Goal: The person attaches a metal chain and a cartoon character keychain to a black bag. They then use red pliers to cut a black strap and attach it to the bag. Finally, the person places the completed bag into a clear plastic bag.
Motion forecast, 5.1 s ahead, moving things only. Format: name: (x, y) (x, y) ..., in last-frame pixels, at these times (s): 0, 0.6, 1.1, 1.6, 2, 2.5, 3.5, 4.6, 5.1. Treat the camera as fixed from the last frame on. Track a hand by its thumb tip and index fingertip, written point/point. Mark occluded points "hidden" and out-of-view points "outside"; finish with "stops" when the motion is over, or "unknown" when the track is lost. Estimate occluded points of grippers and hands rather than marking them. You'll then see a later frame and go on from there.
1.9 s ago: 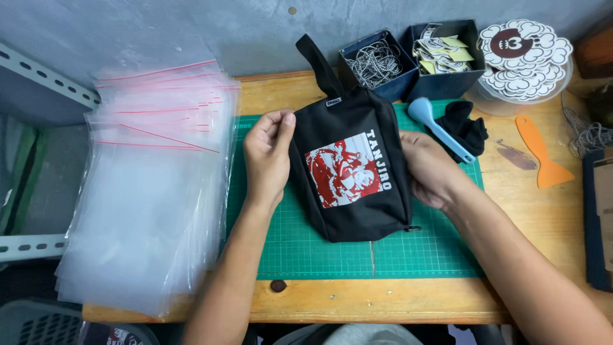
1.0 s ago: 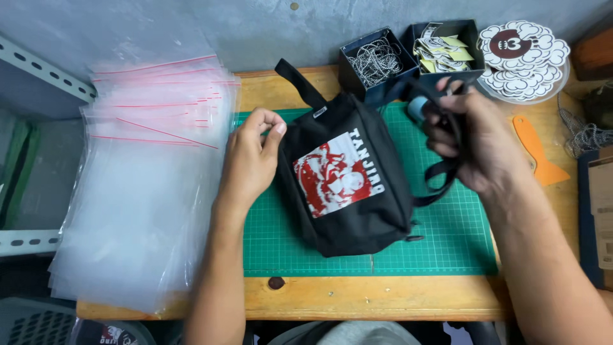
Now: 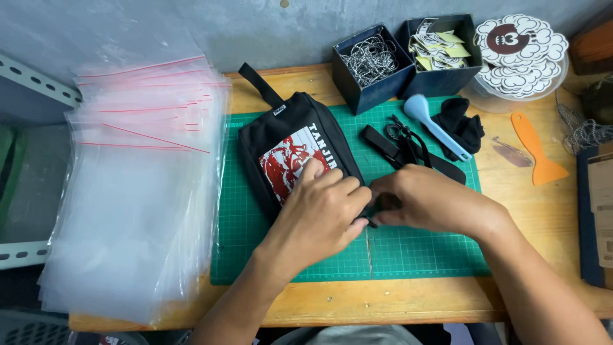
black Tanjiro pouch bag: (299, 161) (289, 145) (298, 146) (293, 140) (315, 171) (314, 187) (292, 189) (338, 186) (338, 194)
left hand: (366, 221)/(355, 208) (350, 195)/(354, 197) (368, 208)/(364, 209) (366, 194)/(361, 196) (396, 235)/(390, 238) (331, 155)/(331, 154) (365, 193)/(353, 174) (375, 182)/(371, 143) (281, 209)/(268, 202)
right hand: (379, 223)/(385, 213) (361, 190)/(366, 183) (375, 181)/(373, 178) (368, 164)/(364, 165) (371, 150)/(369, 147) (364, 165)/(362, 158) (373, 171)/(371, 162) (410, 126)/(414, 123) (190, 178)/(197, 174)

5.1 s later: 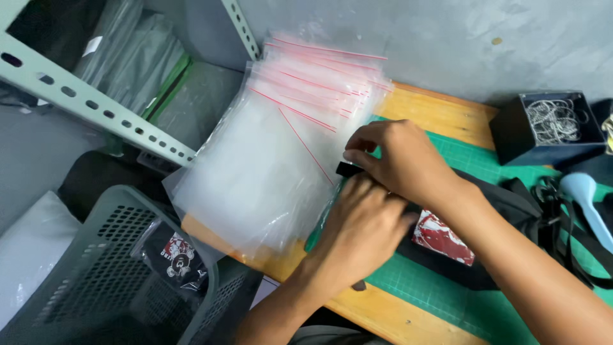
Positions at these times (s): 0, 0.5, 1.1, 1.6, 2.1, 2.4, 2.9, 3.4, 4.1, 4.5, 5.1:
black Tanjiro pouch bag: (455, 230) (449, 225) (449, 225) (450, 222) (438, 233) (436, 232) (429, 234) (425, 229) stops
small metal ball chain: hidden hidden hidden hidden outside (556, 202) (525, 229) (526, 229) (523, 243) (520, 217) (534, 202)
left hand: (412, 218)/(403, 206) (327, 169)/(304, 138) (444, 164)/(445, 146) (484, 210)/(500, 198) (525, 228)/(511, 197) (515, 231)/(525, 236) (518, 245)/(508, 228) (510, 247)/(505, 228) (501, 267)/(520, 232) (493, 268)/(528, 209) (513, 211)/(512, 211)
right hand: (347, 156)/(351, 155) (338, 101)/(342, 98) (588, 116)/(580, 109) (556, 102)/(556, 108) outside (590, 200)/(579, 185) (526, 242)/(518, 226) (525, 229)/(527, 226) (522, 247)/(530, 250) (514, 224)/(524, 225) (558, 208)/(553, 194)

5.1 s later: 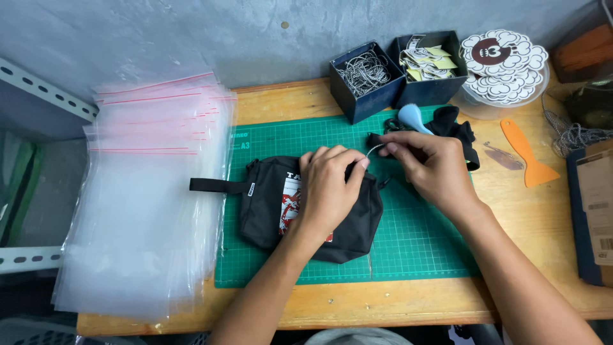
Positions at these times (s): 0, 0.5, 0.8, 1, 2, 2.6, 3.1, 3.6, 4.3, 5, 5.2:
small metal ball chain: (373, 149) (376, 155) (374, 167) (372, 172) (373, 166) (368, 167) (365, 168) (365, 165) (367, 167) stops
left hand: (364, 164)/(365, 164) (368, 171)/(363, 168) (365, 181)/(362, 178) (366, 181)/(361, 177) (363, 181)/(363, 180) (357, 171)/(360, 169) (359, 171)/(360, 170) (360, 171)/(360, 167) (363, 171)/(363, 168) (362, 169)/(359, 167) (361, 168)/(365, 167)
right hand: (390, 146)/(381, 137) (386, 156)/(383, 152) (383, 168)/(381, 164) (378, 179)/(377, 177) (378, 164)/(372, 163) (377, 168)/(370, 164) (372, 167)/(365, 160) (374, 167)/(363, 159) (377, 171)/(364, 164) (371, 168)/(363, 164) (372, 169)/(365, 166)

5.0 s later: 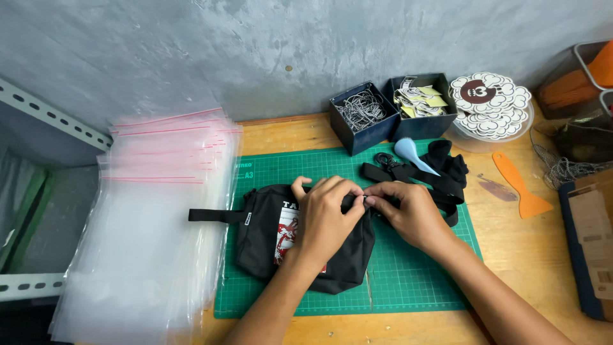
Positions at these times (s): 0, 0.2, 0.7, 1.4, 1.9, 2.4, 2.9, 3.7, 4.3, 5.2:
black Tanjiro pouch bag: (305, 238) (305, 238) (305, 236) (303, 236) (301, 236) (302, 236) (303, 236) (308, 237) (328, 220) (310, 228)
small metal ball chain: (365, 196) (367, 199) (367, 195) (369, 191) (365, 187) (374, 191) (382, 189) (390, 182) (393, 172) (371, 182)
cartoon skull-and-crossbones tag: (478, 92) (478, 92) (478, 92) (478, 92) (478, 92) (478, 92) (478, 92) (478, 92) (482, 95) (398, 183)
left hand: (360, 198)/(358, 196) (359, 197)/(364, 196) (359, 190)/(361, 190) (356, 186)/(357, 185) (354, 185)/(353, 182) (379, 202)/(371, 168) (379, 193)/(379, 189) (380, 189)/(383, 188) (384, 181)/(385, 180) (371, 186)/(371, 181)
right hand: (369, 197)/(362, 193) (370, 198)/(364, 195) (372, 197)/(365, 195) (387, 185)/(377, 182) (381, 187)/(372, 175) (376, 190)/(370, 186) (388, 184)/(382, 179) (408, 160)/(404, 155) (479, 106)/(512, 99) (396, 164)/(389, 148)

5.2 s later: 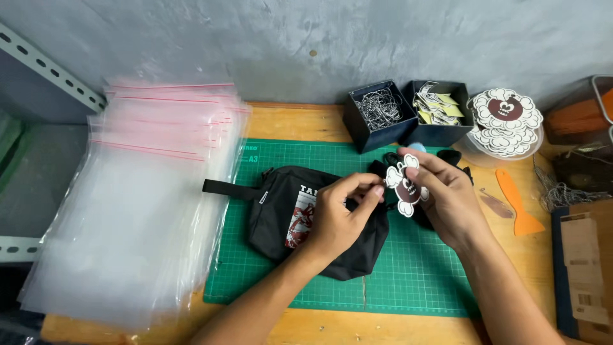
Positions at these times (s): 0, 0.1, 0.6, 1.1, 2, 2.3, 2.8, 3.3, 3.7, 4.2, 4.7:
small metal ball chain: (385, 183) (387, 186) (390, 187) (389, 186) (387, 184) (383, 184) (381, 184) (382, 200) (386, 194) (381, 189) (384, 197)
cartoon skull-and-crossbones tag: (407, 187) (406, 192) (404, 198) (403, 200) (399, 200) (391, 205) (384, 217) (385, 220) (386, 218) (375, 221) (377, 224)
left hand: (384, 188)/(385, 183) (384, 188)/(385, 184) (385, 189)/(385, 184) (384, 189)/(387, 184) (381, 188)/(384, 185) (371, 181)/(375, 173) (378, 189)/(383, 178) (379, 203)/(385, 196) (386, 197)/(390, 196) (376, 188)/(379, 194) (387, 190)/(400, 185)
right hand: (409, 168)/(402, 151) (407, 176)/(396, 157) (401, 183)/(391, 159) (399, 186)/(389, 161) (390, 188)/(391, 181) (395, 188)/(393, 187) (386, 189)/(385, 186) (383, 202)/(379, 190) (392, 191)/(390, 185) (392, 187)/(391, 182) (387, 184)/(387, 181)

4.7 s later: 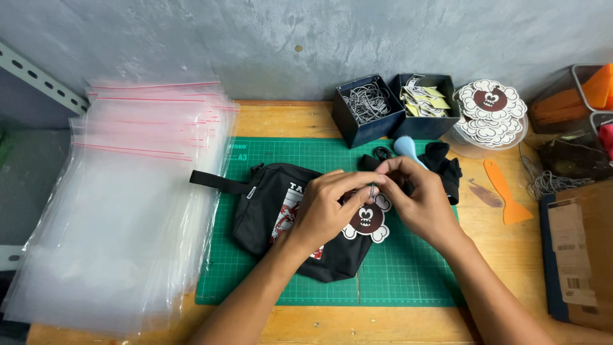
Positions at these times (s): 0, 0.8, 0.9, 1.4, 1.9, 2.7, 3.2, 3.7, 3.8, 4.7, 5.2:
small metal ball chain: (373, 190) (362, 186) (363, 183) (363, 183) (363, 181) (362, 181) (363, 180) (360, 186) (360, 186) (358, 190) (359, 199)
left hand: (375, 182)/(387, 177) (363, 176)/(362, 186) (364, 174)/(365, 180) (361, 176)/(363, 173) (363, 185)/(363, 177) (361, 180)/(362, 177) (357, 177)/(367, 172) (355, 180)/(360, 179) (357, 178)/(359, 176) (354, 185)/(359, 179) (326, 198)/(330, 179)
right hand: (376, 177)/(375, 174) (364, 185)/(366, 183) (366, 184)/(370, 182) (369, 178)/(370, 178) (367, 180)/(370, 179) (362, 184)/(364, 181) (366, 184)/(365, 185) (361, 188)/(363, 189) (363, 190)/(363, 190) (360, 195)/(362, 190) (373, 207)/(370, 194)

